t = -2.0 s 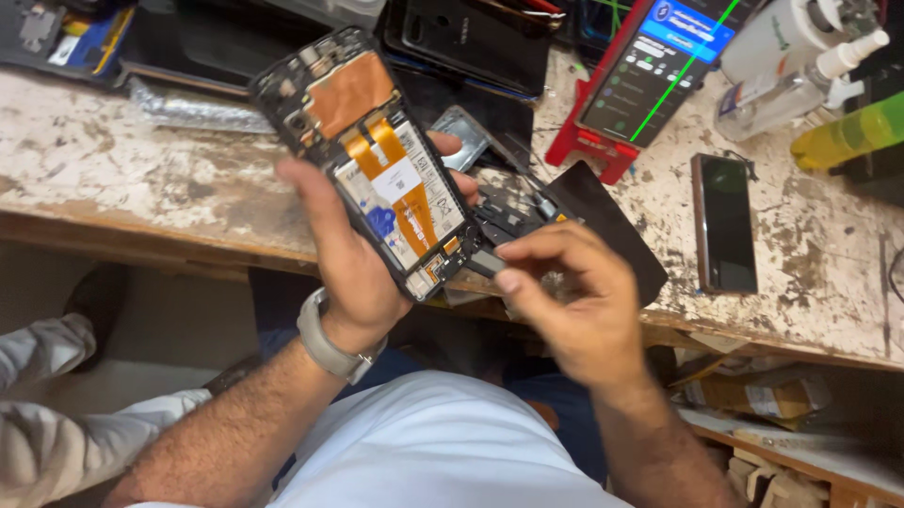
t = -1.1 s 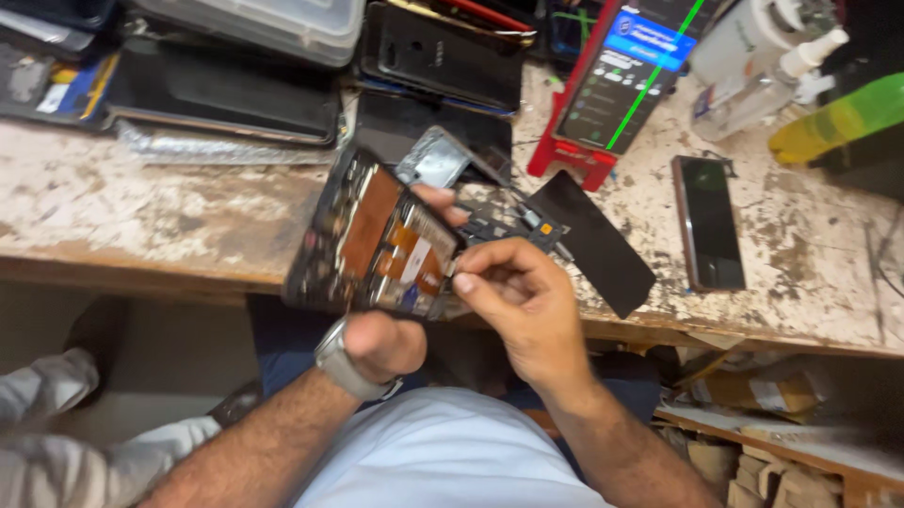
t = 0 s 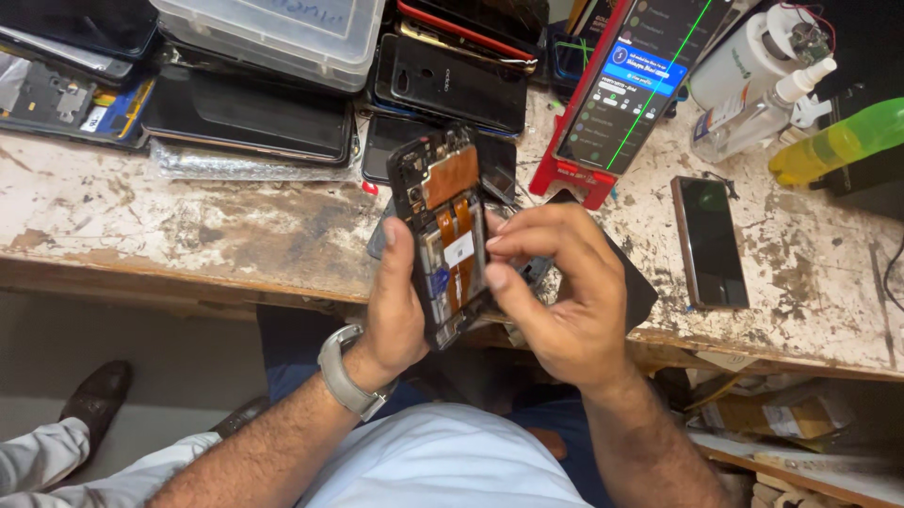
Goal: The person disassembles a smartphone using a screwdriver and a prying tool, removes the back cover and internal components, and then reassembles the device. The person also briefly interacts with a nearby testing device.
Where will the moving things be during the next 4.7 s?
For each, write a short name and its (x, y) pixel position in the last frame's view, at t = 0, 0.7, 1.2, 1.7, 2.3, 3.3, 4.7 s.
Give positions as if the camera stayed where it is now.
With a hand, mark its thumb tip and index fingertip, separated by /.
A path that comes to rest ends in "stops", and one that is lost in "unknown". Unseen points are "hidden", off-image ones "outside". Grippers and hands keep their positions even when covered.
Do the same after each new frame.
opened smartphone chassis: (442, 237) hidden hidden hidden hidden hidden (470, 254)
phone display panel with yellow backing: hidden (467, 266) (401, 266) (428, 280) (444, 306) (456, 320) (454, 326)
thin metal prying blade: hidden (570, 248) (570, 248) hidden hidden (546, 243) (532, 264)
left hand: (392, 223)/(475, 197) (374, 181)/(523, 185) (313, 204)/(443, 200) (354, 205)/(472, 210) (380, 212)/(497, 234) (394, 231)/(504, 275) (407, 239)/(509, 258)
right hand: (481, 270)/(490, 236) (498, 320)/(496, 264) (586, 257)/(583, 245) (562, 251)/(567, 239) (594, 252)/(599, 224) (580, 255)/(570, 244) (559, 278)/(541, 274)

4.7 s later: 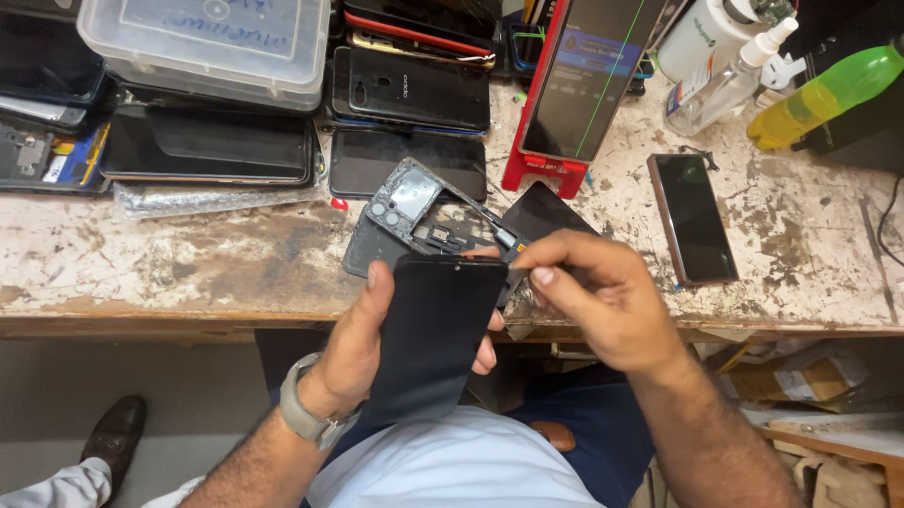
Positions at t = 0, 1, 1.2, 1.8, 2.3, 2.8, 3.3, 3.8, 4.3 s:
opened smartphone chassis: (441, 262) (443, 279) (449, 277) (452, 289) (458, 310) (454, 291) (454, 285) (446, 280) (443, 273)
phone display panel with yellow backing: (431, 339) (433, 354) (438, 352) (441, 355) (439, 368) (442, 354) (441, 351) (437, 348) (434, 343)
thin metal prying blade: (508, 265) (565, 257) (532, 291) (523, 289) (525, 316) (526, 299) (521, 296) hidden hidden
left hand: (371, 256)/(485, 260) (377, 290)/(486, 275) (383, 291)/(488, 278) (404, 309)/(495, 289) (405, 315)/(502, 305) (400, 290)/(481, 297) (392, 290)/(459, 303) (383, 283)/(453, 298) (380, 278)/(452, 289)
right hand: (539, 276)/(519, 274) (592, 276)/(576, 260) (571, 290)/(565, 282) (575, 299)/(553, 277) (562, 307)/(541, 309) (547, 297)/(529, 302) (542, 299)/(528, 297) (532, 301)/(524, 295) (524, 303)/(516, 298)

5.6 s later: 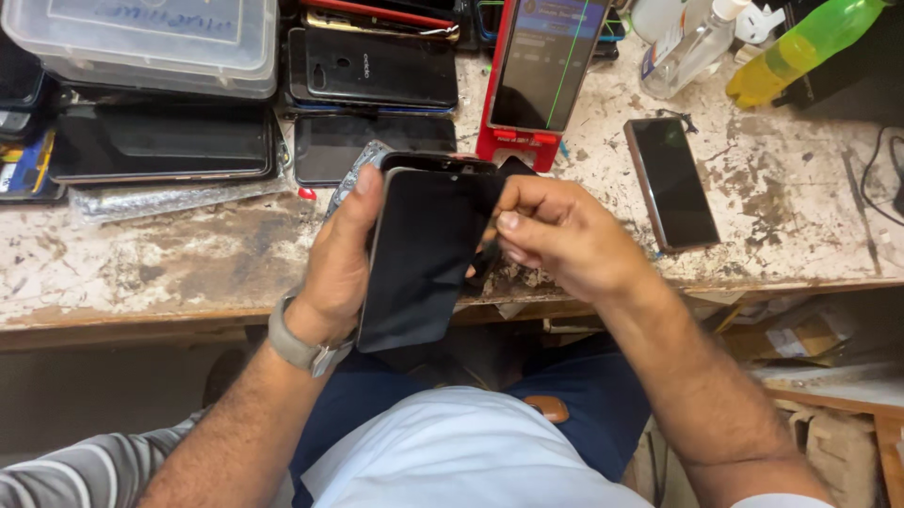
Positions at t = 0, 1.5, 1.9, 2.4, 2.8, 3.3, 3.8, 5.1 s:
opened smartphone chassis: (431, 162) (386, 169) (403, 173) (393, 163) (376, 133) (414, 167) (435, 232) (224, 161)
phone display panel with yellow backing: (424, 258) (398, 270) (407, 276) (401, 270) (396, 247) (428, 256) (457, 278) (619, 347)
thin metal prying blade: (489, 237) hidden hidden hidden (464, 266) hidden hidden (572, 193)
left hand: (358, 167)/(458, 187) (316, 185)/(430, 191) (326, 177)/(425, 197) (317, 169)/(431, 188) (299, 154)/(430, 160) (362, 191)/(413, 153) (395, 201)/(436, 155) (27, 113)/(179, 51)
right hand: (496, 221)/(489, 228) (481, 252)/(477, 255) (474, 256)/(468, 276) (469, 269)/(464, 284) (488, 269)/(476, 275) (595, 189)/(609, 175) (528, 250)/(557, 210) (633, 336)/(637, 316)

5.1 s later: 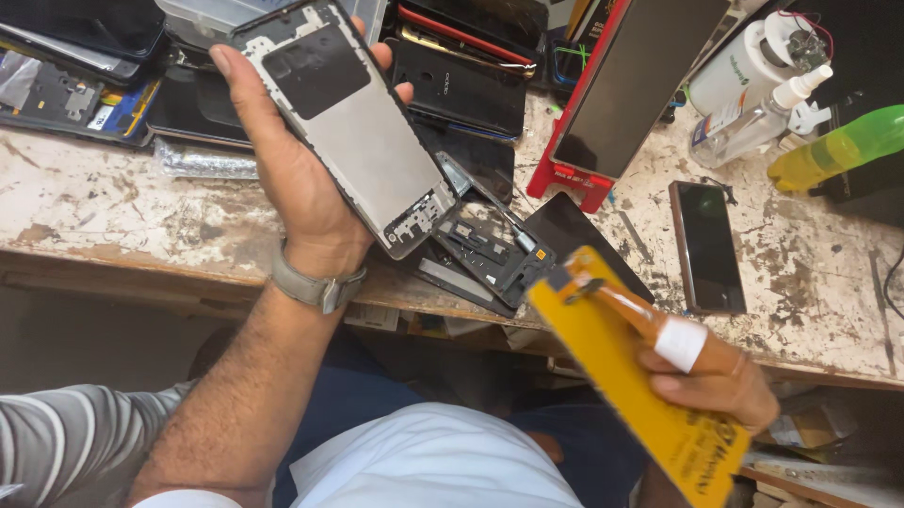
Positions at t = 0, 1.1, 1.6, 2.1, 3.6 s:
opened smartphone chassis: (346, 127) (446, 177) (474, 157) stops
phone display panel with yellow backing: (643, 378) (707, 335) (727, 315) (591, 290) (536, 262)
left hand: (204, 52)/(332, 28) (473, 147)/(463, 85) (613, 349)/(630, 276) (482, 285)/(478, 221) (483, 290)/(490, 260)
right hand: (658, 369)/(664, 352) (715, 345)/(720, 326) (741, 327)/(736, 309) (638, 314)/(640, 300) (562, 239)/(585, 166)

